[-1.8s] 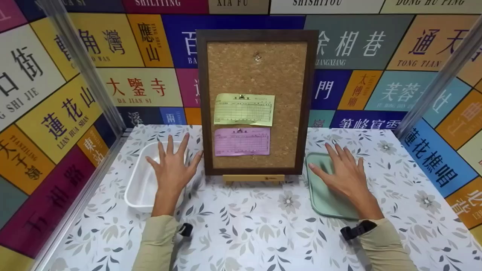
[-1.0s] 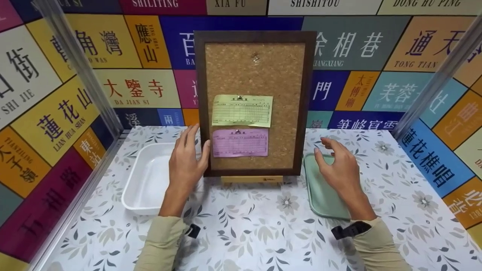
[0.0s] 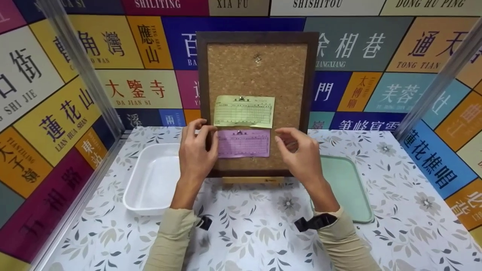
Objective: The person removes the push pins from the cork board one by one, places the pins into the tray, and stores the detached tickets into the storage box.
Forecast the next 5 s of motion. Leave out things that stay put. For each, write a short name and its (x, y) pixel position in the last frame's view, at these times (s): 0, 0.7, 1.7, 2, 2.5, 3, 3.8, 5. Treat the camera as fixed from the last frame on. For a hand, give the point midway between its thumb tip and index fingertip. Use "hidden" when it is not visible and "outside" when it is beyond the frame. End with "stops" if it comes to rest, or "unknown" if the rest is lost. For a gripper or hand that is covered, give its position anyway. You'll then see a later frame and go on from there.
right hand: (281, 132) (254, 129) (245, 130) (245, 130) (245, 131) (245, 131) (245, 133) (246, 136)

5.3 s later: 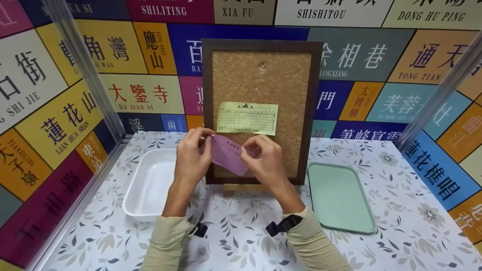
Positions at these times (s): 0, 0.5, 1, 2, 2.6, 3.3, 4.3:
pink paper ticket: (230, 155) (209, 155) (194, 166) (180, 165) (164, 183) (167, 185) (170, 188)
left hand: (217, 132) (199, 127) (193, 135) (178, 134) (167, 145) (177, 152) (181, 163)
right hand: (249, 145) (255, 148) (268, 152) (295, 155) (306, 158) (325, 165) (329, 170)

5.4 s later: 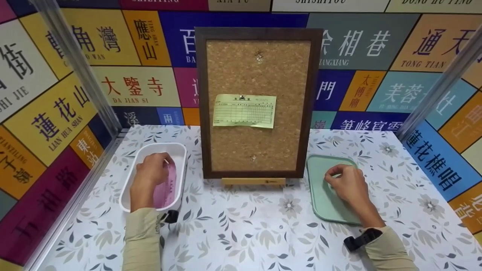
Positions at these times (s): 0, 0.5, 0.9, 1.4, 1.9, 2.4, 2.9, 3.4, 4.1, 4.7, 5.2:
left hand: (174, 162) (174, 157) (173, 149) (177, 142) (185, 135) (202, 131) (210, 126) (218, 124) (220, 125) (224, 125) (224, 126)
right hand: (331, 172) (333, 179) (333, 178) (332, 177) (332, 171) (329, 160) (316, 153) (301, 139) (277, 122) (268, 113) (258, 104)

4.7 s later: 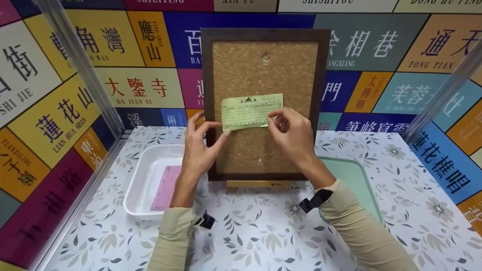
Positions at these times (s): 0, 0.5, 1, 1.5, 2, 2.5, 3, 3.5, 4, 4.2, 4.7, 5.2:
right hand: (274, 115) (264, 106) (256, 100) (254, 99) (254, 98) (253, 97) (252, 98) (253, 100) (255, 103) (258, 103) (270, 110) (283, 114)

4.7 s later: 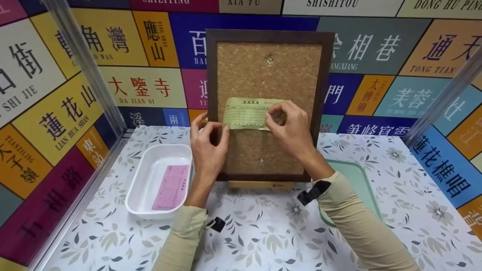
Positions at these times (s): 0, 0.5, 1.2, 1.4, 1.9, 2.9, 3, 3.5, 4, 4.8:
yellow-green paper ticket: (255, 114) (250, 116) (242, 120) (239, 114) (236, 117) (225, 123) (224, 124) (208, 155) (188, 167) (175, 173)
left hand: (230, 124) (225, 122) (217, 123) (217, 123) (211, 120) (199, 126) (199, 127) (189, 135) (180, 136) (173, 141)
right hand: (273, 111) (286, 116) (306, 124) (308, 130) (321, 145) (342, 160) (344, 160) (345, 160) (343, 163) (342, 165)

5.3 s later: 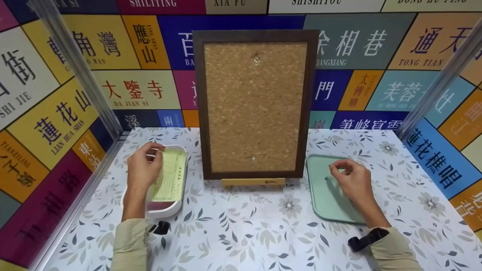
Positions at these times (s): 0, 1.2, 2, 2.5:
yellow-green paper ticket: (168, 175) (162, 182) (161, 184) (163, 186)
right hand: (335, 163) (335, 178) stops

